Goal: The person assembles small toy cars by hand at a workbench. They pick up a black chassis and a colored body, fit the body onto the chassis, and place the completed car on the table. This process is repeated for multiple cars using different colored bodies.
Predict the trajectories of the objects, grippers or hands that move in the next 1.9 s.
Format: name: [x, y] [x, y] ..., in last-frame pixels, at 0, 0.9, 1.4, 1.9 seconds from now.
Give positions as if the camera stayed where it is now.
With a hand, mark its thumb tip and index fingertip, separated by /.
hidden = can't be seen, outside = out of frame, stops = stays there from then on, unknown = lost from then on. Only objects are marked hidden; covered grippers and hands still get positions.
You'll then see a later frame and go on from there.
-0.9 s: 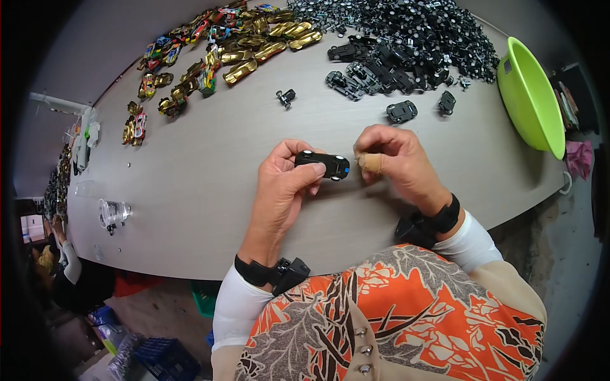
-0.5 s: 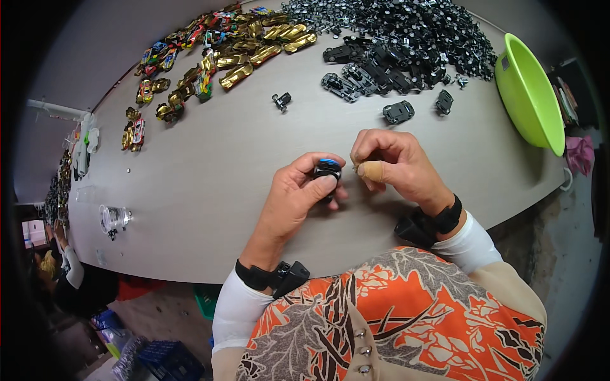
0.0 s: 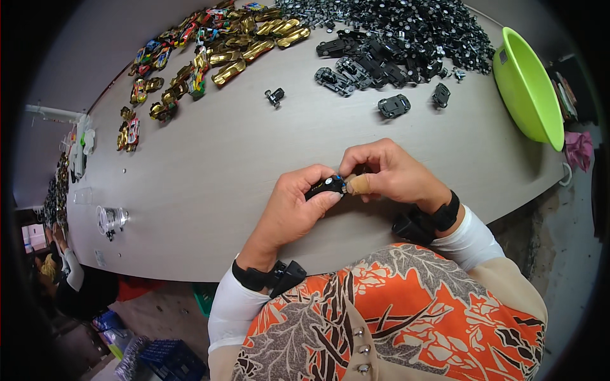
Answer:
black toy car chassis: [394, 106] [387, 112] [240, 157] [179, 92]
left hand: [336, 196]/[339, 185] [237, 301]/[230, 288] [250, 153]/[241, 133] [188, 88]/[176, 83]
right hand: [347, 188]/[343, 185] [394, 119]/[382, 106] [271, 118]/[260, 106] [269, 35]/[267, 35]

